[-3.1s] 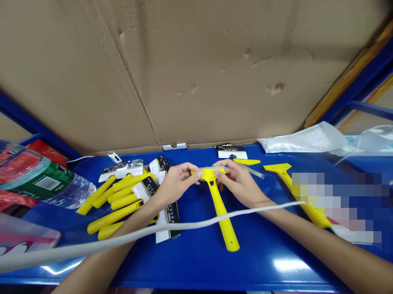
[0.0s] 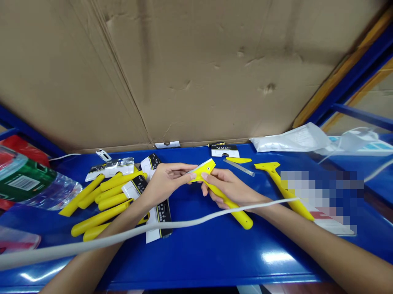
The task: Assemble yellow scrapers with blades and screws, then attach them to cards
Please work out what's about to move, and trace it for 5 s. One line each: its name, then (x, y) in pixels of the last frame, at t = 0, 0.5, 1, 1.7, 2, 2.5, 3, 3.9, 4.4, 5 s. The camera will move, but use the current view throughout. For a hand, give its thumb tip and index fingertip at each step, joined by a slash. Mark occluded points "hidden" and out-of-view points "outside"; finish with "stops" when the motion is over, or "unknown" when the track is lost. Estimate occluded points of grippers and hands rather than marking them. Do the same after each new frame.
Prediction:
yellow scraper with blade: (220, 194) (219, 192) (220, 188) (223, 167) (222, 166) (219, 162) (162, 152) (170, 175) (177, 184) (188, 202)
left hand: (199, 176)/(200, 168) (197, 170)/(201, 167) (188, 163)/(188, 152) (219, 184)/(225, 156) (214, 182)/(224, 157) (210, 180)/(225, 155) (173, 158)/(167, 129) (179, 175)/(177, 147) (187, 181)/(184, 158) (202, 197)/(202, 174)
right hand: (199, 174)/(205, 192) (200, 174)/(204, 190) (207, 164)/(208, 177) (217, 163)/(218, 169) (222, 160)/(220, 160) (219, 164)/(217, 155) (205, 176)/(202, 176) (201, 183)/(197, 187) (208, 166)/(205, 166) (207, 176)/(200, 178)

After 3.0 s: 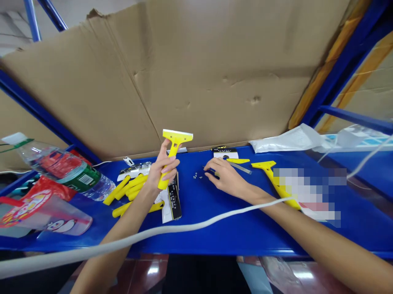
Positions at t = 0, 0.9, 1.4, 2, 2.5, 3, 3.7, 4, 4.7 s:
yellow scraper with blade: (171, 155) (178, 172) (184, 180) (193, 193) stops
left hand: (179, 159)/(175, 139) (184, 172)/(183, 152) (191, 176)/(190, 161) (201, 188)/(204, 173) stops
right hand: (206, 173)/(203, 174) (204, 180)/(201, 184) (207, 165)/(205, 165) (206, 173)/(201, 174) (206, 174)/(202, 176) (205, 173)/(205, 175) (206, 171)/(207, 173) (205, 172)/(205, 174) (205, 173)/(201, 173)

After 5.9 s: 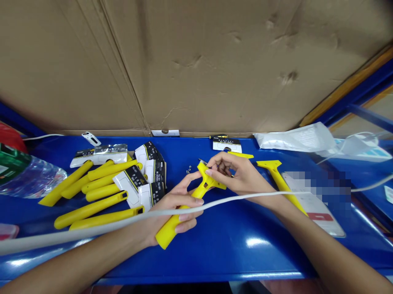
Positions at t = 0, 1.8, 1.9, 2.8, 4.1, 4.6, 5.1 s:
yellow scraper with blade: (189, 203) (181, 187) (179, 186) (169, 178) (174, 179) stops
black and yellow screwdriver: hidden (227, 176) (227, 176) (232, 140) (238, 145) (240, 146) (237, 152)
left hand: (206, 202)/(209, 175) (194, 186)/(192, 156) unknown
right hand: (206, 172)/(208, 171) (209, 162)/(214, 154) (211, 163)/(219, 155) (233, 144)/(238, 136) (233, 148)/(242, 136) (232, 148)/(246, 139) (226, 151)/(239, 144)

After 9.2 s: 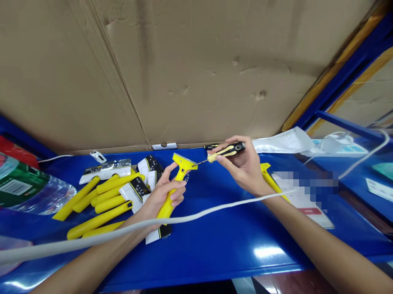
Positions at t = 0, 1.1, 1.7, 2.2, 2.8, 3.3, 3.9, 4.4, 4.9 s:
yellow scraper with blade: (174, 186) (178, 191) (179, 192) (179, 192) (180, 193) (178, 190) (179, 191) (179, 191) (181, 195)
left hand: (190, 184)/(180, 162) (195, 187)/(185, 163) (196, 190)/(187, 166) (196, 189)/(187, 167) (196, 190)/(189, 167) (195, 188)/(187, 164) (195, 188)/(187, 165) (197, 190)/(189, 166) (198, 195)/(190, 168)
right hand: (217, 159)/(229, 144) (222, 157)/(242, 144) (217, 161)/(236, 148) (214, 166)/(228, 148) (215, 162)/(230, 148) (216, 162)/(228, 149) (215, 162)/(229, 149) (216, 161)/(232, 149) (222, 164)/(235, 146)

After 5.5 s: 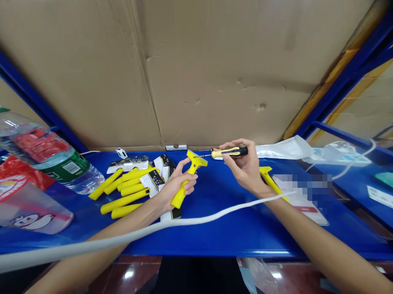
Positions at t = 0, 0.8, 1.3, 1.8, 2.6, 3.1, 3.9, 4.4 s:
yellow scraper with blade: (187, 178) (189, 181) (193, 184) (195, 185) (190, 178) (189, 176) (177, 158) (184, 144)
black and yellow screwdriver: (225, 152) (230, 152) (231, 153) (235, 151) (229, 151) (228, 156) (218, 160) (217, 168)
left hand: (201, 177)/(194, 158) (204, 180)/(197, 161) (209, 183)/(201, 166) (209, 183)/(203, 168) (206, 175)/(194, 162) (202, 174)/(190, 162) (189, 153)/(173, 146) (197, 132)/(179, 127)
right hand: (223, 157)/(234, 145) (227, 155)/(237, 143) (224, 157)/(237, 146) (226, 155)/(241, 142) (225, 155)/(235, 147) (220, 155)/(235, 154) (213, 160)/(213, 159) (216, 169)/(218, 169)

